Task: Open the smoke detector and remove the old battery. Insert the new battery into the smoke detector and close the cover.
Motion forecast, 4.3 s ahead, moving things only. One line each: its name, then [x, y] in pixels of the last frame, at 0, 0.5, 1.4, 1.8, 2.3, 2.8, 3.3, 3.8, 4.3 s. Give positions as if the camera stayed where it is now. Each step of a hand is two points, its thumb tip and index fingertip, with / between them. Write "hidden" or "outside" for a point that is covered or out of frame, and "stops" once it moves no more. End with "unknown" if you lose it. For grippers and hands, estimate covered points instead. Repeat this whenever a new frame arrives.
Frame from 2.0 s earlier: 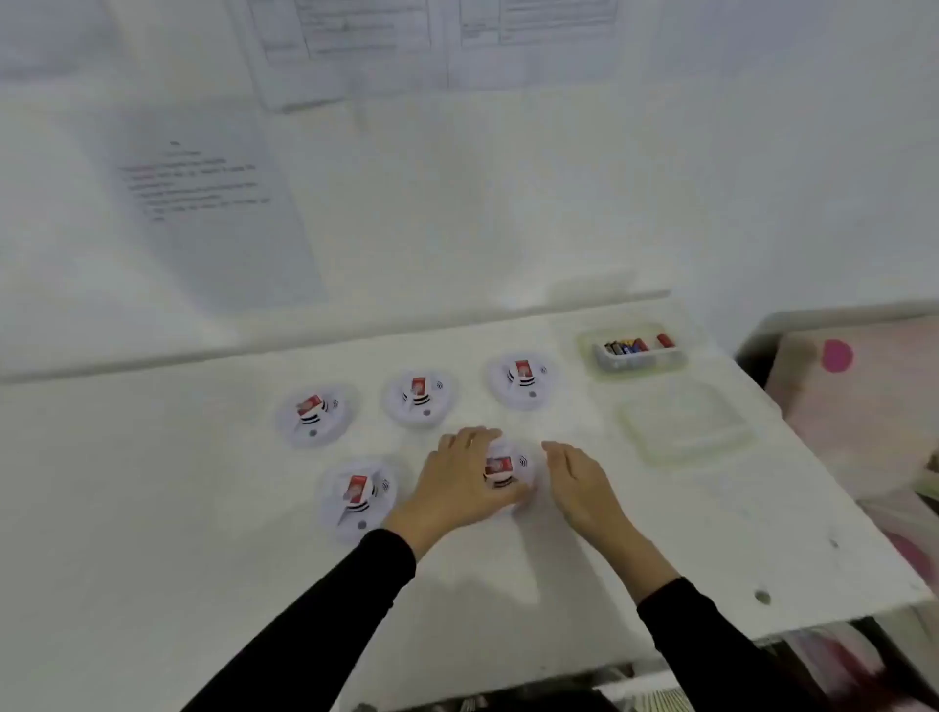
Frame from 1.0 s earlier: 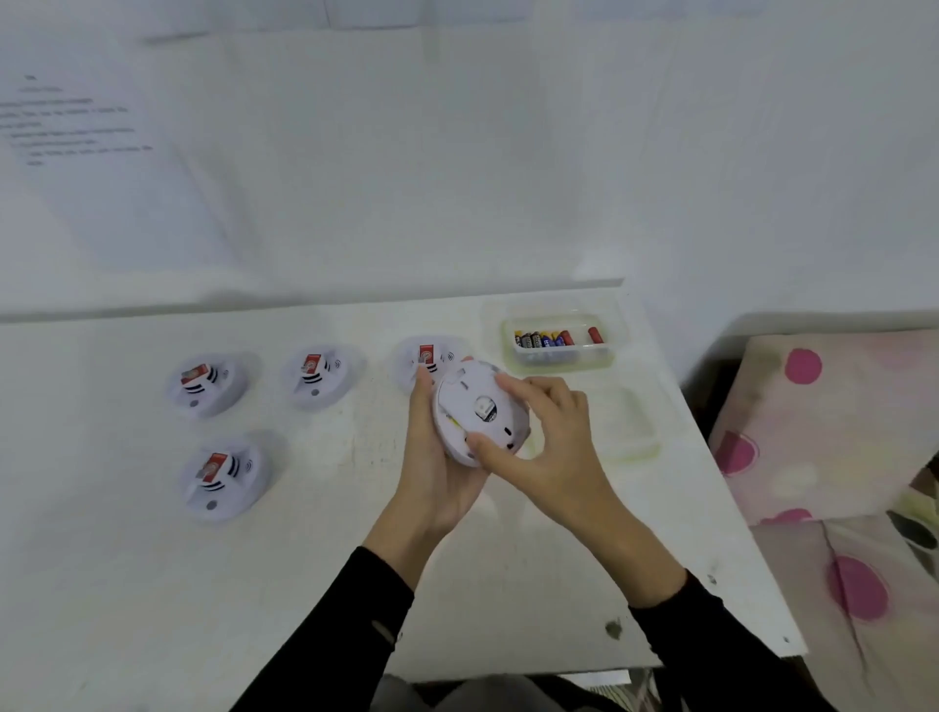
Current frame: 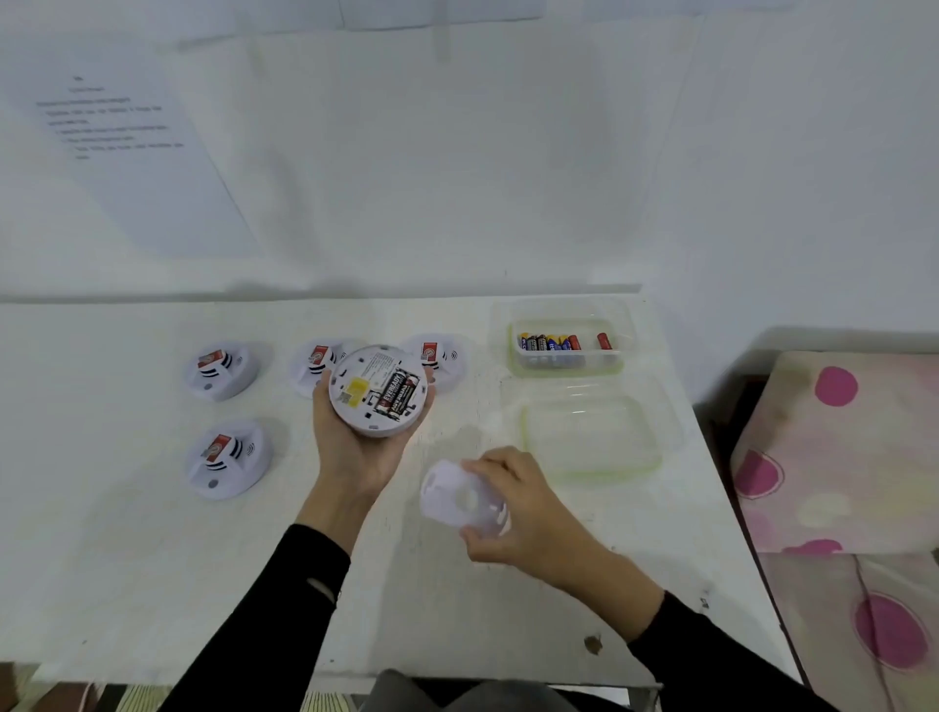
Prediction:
round white smoke detector: [379, 389] [407, 402] [477, 397] [461, 385] [473, 387] [481, 393] [474, 391] [446, 400] [391, 455]
white plastic cover plate: [464, 499] [461, 520] [461, 520] [461, 520] [461, 520] [461, 520] [461, 520] [461, 520] [451, 480]
black AA battery: [402, 395] [432, 412] [502, 412] [567, 402] [561, 416] [555, 430] [550, 442] stops
black AA battery: [390, 391] [421, 407] [491, 404] [472, 390] [485, 393] [497, 396] [557, 361] [571, 405] [583, 440]
left hand: [342, 366]/[386, 353] [377, 379]/[425, 355] [449, 356]/[490, 354] [431, 348]/[468, 342] [440, 350]/[482, 344] [455, 351]/[494, 354] [446, 354]/[488, 348] [427, 362]/[468, 365] [381, 423]/[389, 436]
right hand: [461, 534]/[462, 464] [491, 468]/[474, 447] [518, 382]/[521, 395] [567, 379]/[576, 379] [505, 397]/[504, 361] [494, 421]/[502, 374] [569, 353]/[558, 348] [556, 398]/[551, 392] [467, 515]/[444, 498]

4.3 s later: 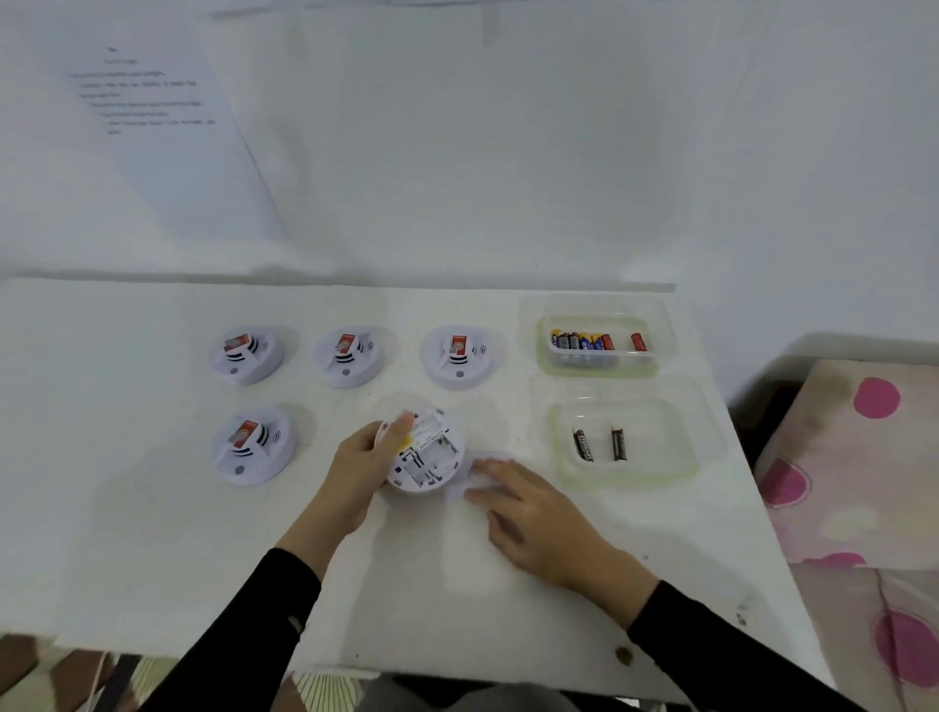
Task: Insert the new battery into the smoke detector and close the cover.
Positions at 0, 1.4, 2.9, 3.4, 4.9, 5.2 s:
round white smoke detector: [421, 451] [404, 438] stops
round white smoke detector: [459, 354] [461, 332] [510, 374] [508, 385] [350, 349] [379, 338]
white plastic cover plate: [478, 477] [481, 457] stops
white plastic cover plate: hidden hidden [514, 373] [511, 380] [489, 369] [489, 369]
black AA battery: hidden hidden hidden hidden [389, 368] [423, 355]
blue and yellow AA battery: hidden hidden hidden hidden [380, 359] [411, 348]
left hand: [410, 417]/[416, 430] [493, 353]/[464, 309] [483, 330]/[523, 330] [480, 336]/[532, 342] [331, 316]/[386, 317] [359, 307]/[412, 300]
right hand: [494, 514]/[471, 496] [496, 428]/[485, 398] [500, 420]/[516, 335] [505, 424]/[513, 339] [474, 345]/[459, 319] [390, 366]/[414, 320]

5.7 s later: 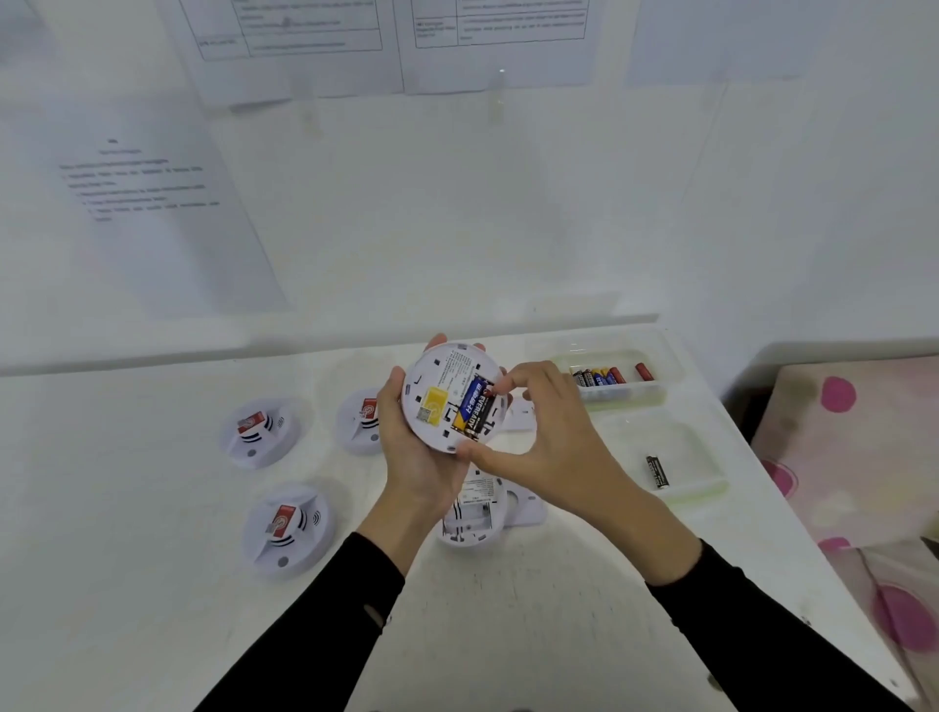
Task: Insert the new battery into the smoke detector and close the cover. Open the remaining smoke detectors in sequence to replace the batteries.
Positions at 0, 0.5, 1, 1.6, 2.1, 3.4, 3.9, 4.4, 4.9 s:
round white smoke detector: [453, 396] [497, 392] [529, 400] [557, 397] [548, 397] [488, 400] stops
round white smoke detector: [364, 420] [364, 420] [364, 420] [364, 420] [364, 420] [364, 420] [373, 415] [476, 423] [506, 422]
white plastic cover plate: hidden hidden hidden hidden hidden hidden hidden [483, 417] [515, 418]
black AA battery: [480, 413] [524, 409] [641, 472] hidden hidden [640, 475] stops
blue and yellow AA battery: [468, 402] [507, 401] [543, 405] [581, 401] [574, 413] hidden [638, 459] stops
left hand: [410, 370]/[455, 345] [456, 360]/[496, 342] [490, 374]/[528, 355] [521, 366]/[555, 351] [510, 369]/[558, 361] [475, 386]/[459, 406] [414, 421]/[352, 396] [441, 398]/[496, 386] [467, 391]/[515, 380]
right hand: [462, 448]/[494, 391] [523, 380]/[539, 384] [623, 454]/[627, 451] [577, 429]/[579, 378] [582, 427]/[555, 389] [631, 443]/[628, 445] [539, 460]/[537, 460] [496, 439]/[501, 387] [510, 444]/[523, 383]

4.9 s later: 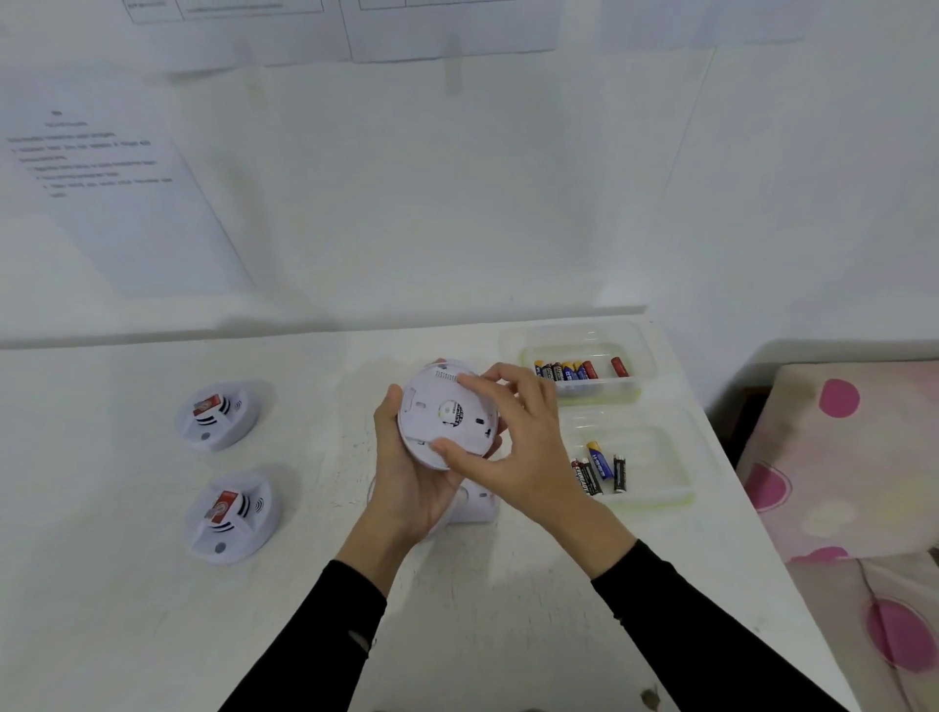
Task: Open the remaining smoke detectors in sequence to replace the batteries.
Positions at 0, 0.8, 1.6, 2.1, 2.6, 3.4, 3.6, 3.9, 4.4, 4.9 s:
round white smoke detector: [448, 417] [415, 425] [156, 396] [155, 394] [175, 391] [317, 350] [368, 346] [443, 356] [514, 382] [509, 375]
white plastic cover plate: [450, 414] [433, 418] [344, 406] [348, 420] stops
black AA battery: hidden hidden [225, 397] [231, 395] [255, 395] [392, 360] [432, 358] [490, 367] [542, 388] [616, 394]
black AA battery: hidden hidden [198, 394] [203, 392] [226, 392] [365, 356] [409, 353] [473, 362] [528, 384] [519, 374]
left hand: [401, 384]/[458, 373] [388, 379]/[445, 379] [136, 372]/[219, 368] [153, 370]/[234, 363] [185, 359]/[254, 354] [323, 323]/[389, 319] [360, 315]/[427, 310] [419, 324]/[486, 323] [475, 341]/[531, 339] [467, 342]/[512, 339]
right hand: [438, 442]/[461, 377] [425, 458]/[416, 381] [334, 435]/[329, 386] [290, 374]/[279, 357] [283, 378]/[268, 371] [435, 341]/[410, 330] [474, 342]/[450, 327] [523, 353]/[503, 341] [559, 376]/[558, 371] [615, 377]/[625, 370]

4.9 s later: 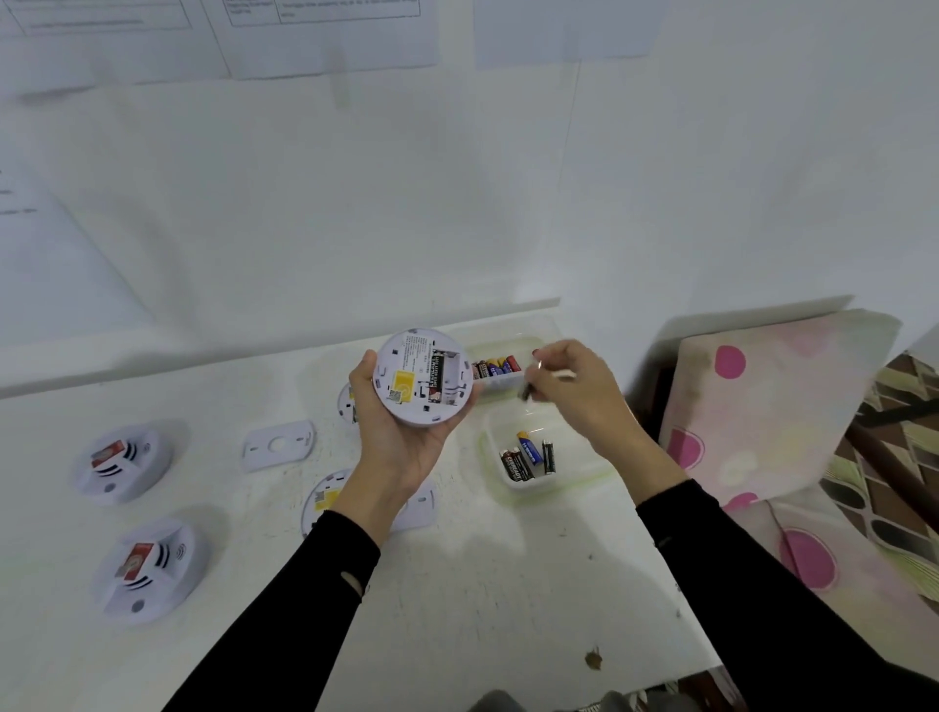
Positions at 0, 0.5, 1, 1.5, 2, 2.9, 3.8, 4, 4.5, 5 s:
round white smoke detector: [423, 377] [440, 379] [460, 388] [448, 388] [354, 393] [239, 412] [241, 428] [236, 429] [227, 441] [227, 441]
round white smoke detector: [122, 464] [122, 464] [122, 464] [122, 464] [122, 464] [122, 464] [122, 464] [122, 464] [122, 464] [143, 415]
white plastic cover plate: [277, 445] [277, 445] [277, 445] [277, 445] [277, 445] [296, 442] [301, 444] [292, 444] stops
black AA battery: [531, 383] [533, 462] stops
black AA battery: [437, 376] [455, 379] [474, 389] [485, 391] [530, 429] [544, 460] stops
left hand: [383, 351]/[430, 343] [401, 352]/[454, 348] [427, 356]/[478, 355] [409, 362]/[470, 357] [309, 376]/[372, 370] [266, 419]/[218, 379] [208, 468]/[224, 379] [225, 472]/[217, 394] [178, 444]/[135, 394] [93, 402]/[166, 364]
right hand: [529, 368]/[537, 360] [517, 372]/[512, 362] [471, 420]/[469, 357] [490, 394]/[474, 373] [516, 423]/[528, 430] [290, 454]/[292, 443] [294, 445]/[289, 421] [278, 446]/[271, 406] [275, 458]/[259, 427] [231, 426]/[234, 389]

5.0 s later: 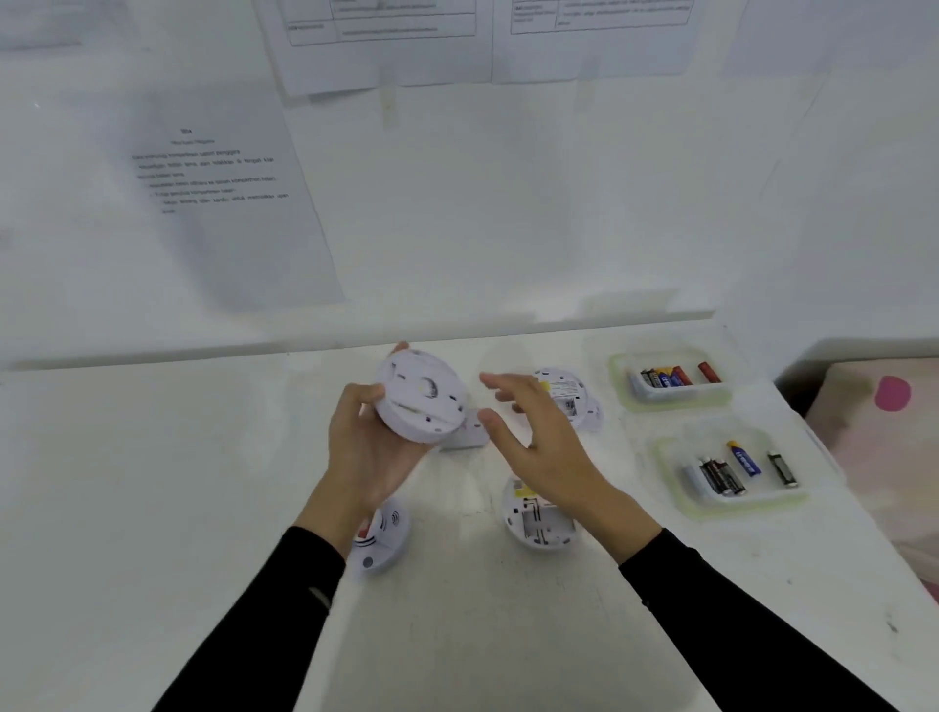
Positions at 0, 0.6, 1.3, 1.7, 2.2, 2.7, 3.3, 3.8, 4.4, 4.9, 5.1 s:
round white smoke detector: [420, 395] [613, 429] [626, 442] [619, 441] [667, 451] [695, 455] [695, 435] [664, 430] [680, 435] [700, 424] [699, 420]
white plastic cover plate: [424, 389] [617, 426] [692, 446] [686, 575] stops
black AA battery: hidden hidden hidden [657, 448] [713, 459] [748, 464] [758, 440] [760, 480] hidden hidden hidden
black AA battery: hidden hidden hidden [625, 440] [678, 452] [705, 455] [703, 434] [671, 428] [702, 439] [729, 426] [731, 420]
left hand: [392, 380]/[417, 348] [571, 379]/[610, 376] [597, 394]/[633, 389] [581, 400]/[615, 394] [629, 407]/[665, 392] [655, 406]/[692, 397] [656, 393]/[689, 387] [628, 392]/[658, 383] [643, 392]/[680, 386] [679, 379]/[705, 380] [676, 373]/[702, 373]
right hand: [484, 413]/[480, 377] [618, 463]/[617, 386] [694, 489]/[691, 408] [721, 618]/[674, 545] [736, 452]/[728, 441] [748, 428]/[738, 435] [737, 414]/[756, 415] [730, 423]/[719, 420] [711, 460]/[701, 419] [726, 455]/[719, 399] [728, 449]/[719, 392]

